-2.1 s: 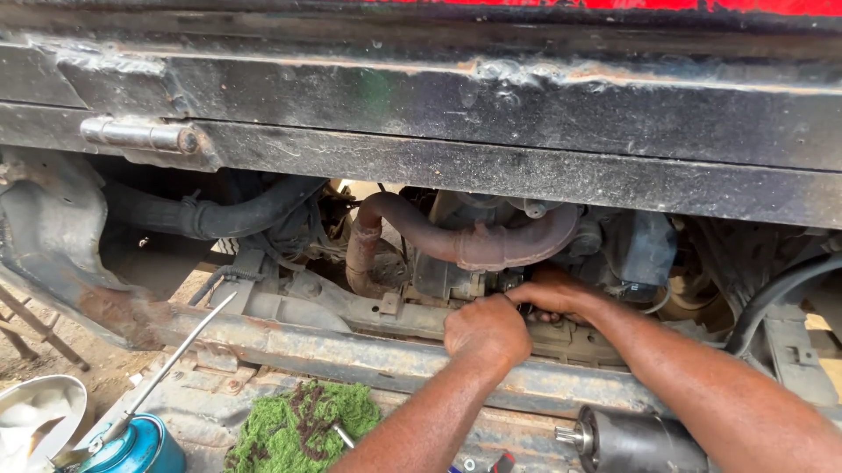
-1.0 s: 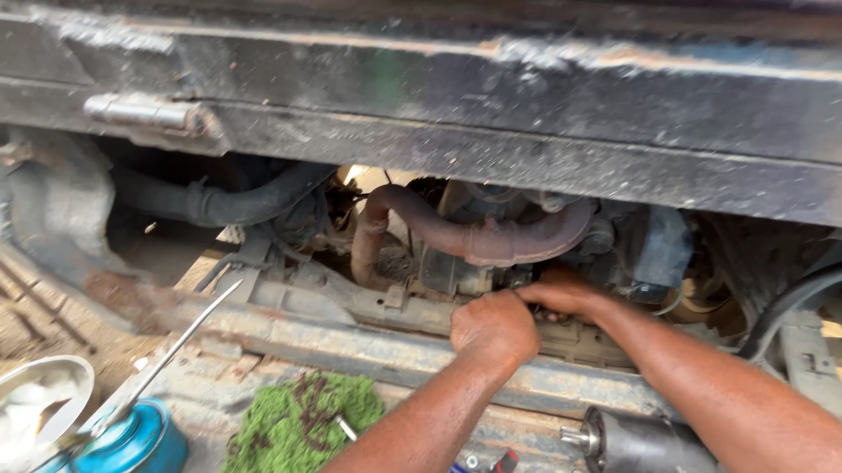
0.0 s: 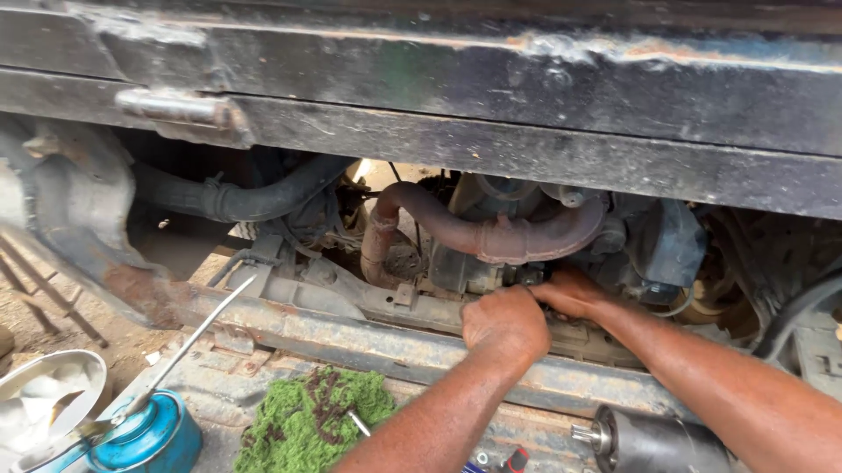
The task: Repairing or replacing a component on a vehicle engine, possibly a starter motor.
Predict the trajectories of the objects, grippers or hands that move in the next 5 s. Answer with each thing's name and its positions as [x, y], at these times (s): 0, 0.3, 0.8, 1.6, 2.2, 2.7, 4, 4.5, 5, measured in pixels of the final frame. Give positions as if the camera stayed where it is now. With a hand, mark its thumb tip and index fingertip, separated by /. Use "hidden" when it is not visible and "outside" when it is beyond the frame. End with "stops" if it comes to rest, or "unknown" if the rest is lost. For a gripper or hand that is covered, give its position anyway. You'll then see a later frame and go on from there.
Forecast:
right hand: [523, 291]/[546, 303] [525, 293]/[545, 300] [525, 293]/[540, 295] [519, 285]/[539, 301] [525, 288]/[548, 309] [611, 404]/[636, 392] unknown

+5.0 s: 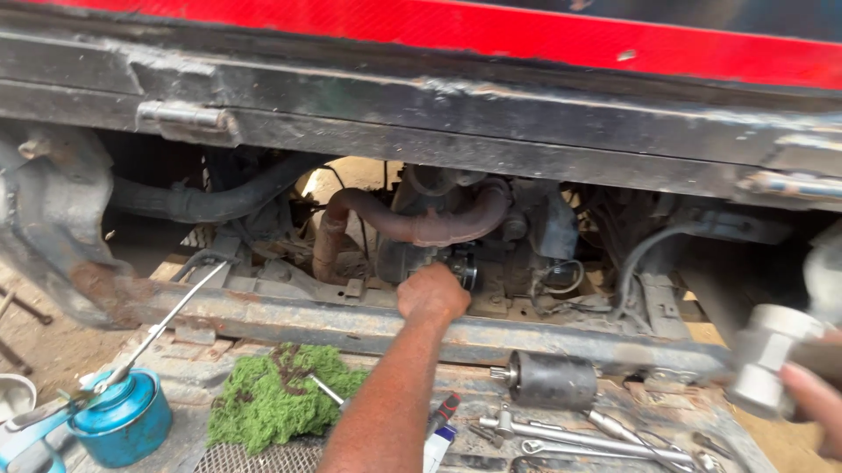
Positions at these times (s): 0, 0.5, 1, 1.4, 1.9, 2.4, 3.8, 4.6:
small steel sledge hammer: [776, 361] [577, 322] [574, 296] [518, 285] [497, 284] [498, 274] stops
left hand: [459, 298]/[443, 292] [456, 282]/[436, 283] [467, 269]/[389, 239] [479, 253]/[383, 242] [477, 255]/[382, 240] [478, 250]/[381, 240] [476, 259]/[380, 241] [475, 260]/[382, 243]
right hand: [767, 365]/[796, 337] [602, 336]/[601, 333] [585, 287]/[587, 278] [529, 275]/[519, 281] [518, 268]/[511, 272] stops

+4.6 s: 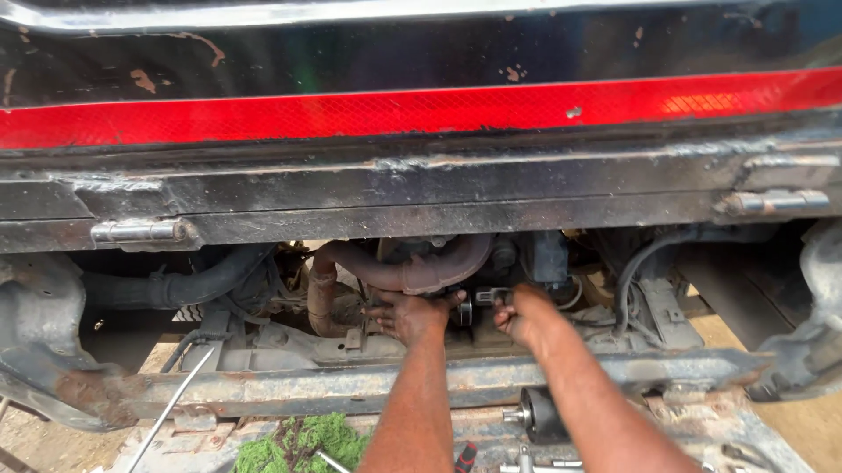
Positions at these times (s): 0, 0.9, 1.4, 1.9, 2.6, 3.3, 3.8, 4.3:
small steel sledge hammer: [495, 300] [500, 293] [484, 288] [489, 288] [539, 305] outside [735, 464] [766, 466]
left hand: [462, 292]/[366, 290] [456, 293]/[366, 288] [445, 293]/[365, 287] [445, 296]/[366, 290] [441, 296]/[366, 288] [399, 345]/[378, 316] [522, 470]/[516, 452] outside/[546, 456]
right hand: [508, 292]/[502, 291] [518, 290]/[511, 289] [504, 289]/[497, 290] [512, 292]/[502, 289] [567, 304]/[553, 292] outside outside/[768, 424] outside/[800, 444]

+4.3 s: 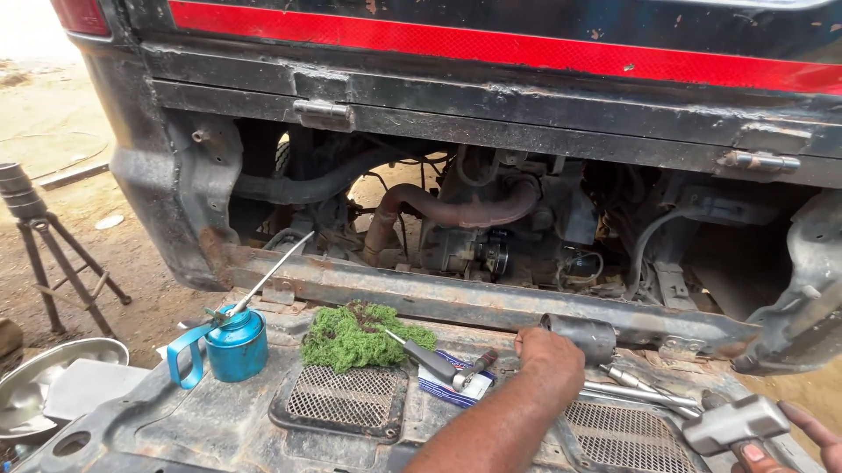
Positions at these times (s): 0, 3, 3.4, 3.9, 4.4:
small steel sledge hammer: [738, 431] hidden [721, 247] [716, 261] [665, 273]
chrome sliding T-handle socket bar: [625, 393] [567, 264] stops
left hand: [556, 389]/[554, 369] [617, 266]/[604, 273] [612, 270]/[603, 271] stops

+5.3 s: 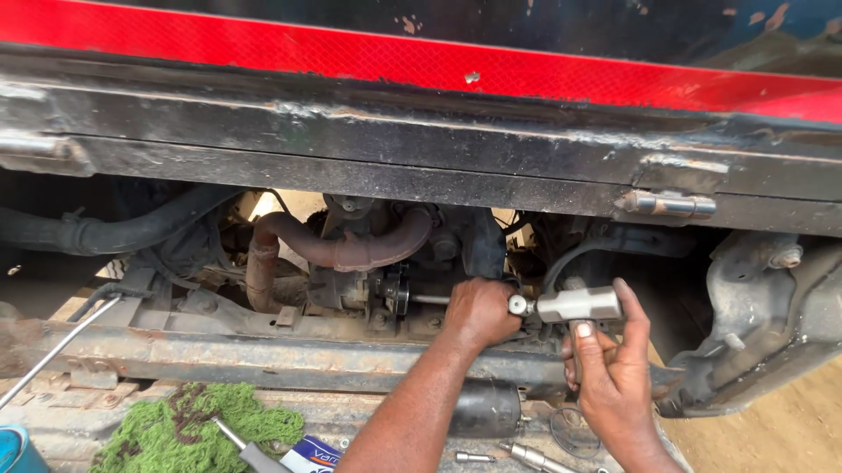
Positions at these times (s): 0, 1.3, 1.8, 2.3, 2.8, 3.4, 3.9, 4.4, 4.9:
small steel sledge hammer: [579, 310] [425, 264] [415, 270] [413, 268] [420, 271] [414, 267] [524, 384] [521, 434] [556, 397]
chrome sliding T-handle socket bar: [467, 302] [319, 333] [324, 335] [325, 338] [322, 336] [321, 335] [330, 337] [474, 308] [467, 296]
left hand: [513, 309]/[513, 305] [377, 357]/[380, 345] [374, 356]/[381, 347] [376, 360]/[381, 347] [377, 361]/[379, 349] [374, 361]/[385, 345] [407, 344]/[392, 346] [523, 329]/[522, 320] [517, 301]/[509, 302]
right hand: [581, 331]/[616, 285] [426, 268]/[422, 257] [419, 269]/[416, 261] [412, 263]/[407, 254] [423, 268]/[416, 259] [418, 262]/[411, 255] [523, 403]/[511, 399] [528, 461]/[509, 444] [565, 424]/[556, 402]

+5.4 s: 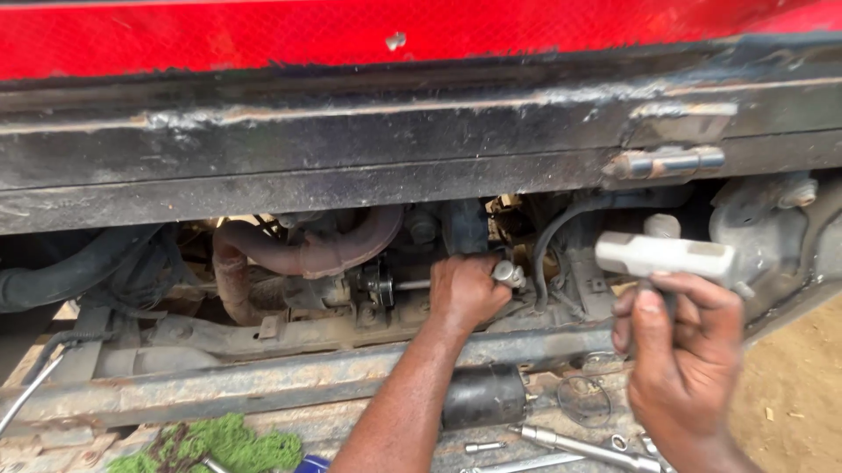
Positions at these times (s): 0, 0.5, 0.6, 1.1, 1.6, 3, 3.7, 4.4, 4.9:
small steel sledge hammer: [662, 265] [632, 266] [575, 270] [571, 275] [613, 271] [642, 288] [609, 277] [623, 280] [606, 282]
left hand: [508, 271]/[502, 272] [501, 273]/[499, 273] [501, 274]/[499, 274] [500, 278]/[497, 282] [500, 283]/[498, 286] [520, 284]/[503, 290] [518, 281]/[504, 289] [522, 284]/[515, 285] [509, 284]/[504, 284]
right hand: [639, 306]/[657, 283] [592, 297]/[580, 281] [572, 306]/[550, 296] [568, 305]/[550, 295] [587, 303]/[571, 292] [622, 308]/[616, 293] [613, 299]/[600, 288] [618, 297]/[605, 283] [603, 302]/[586, 291]

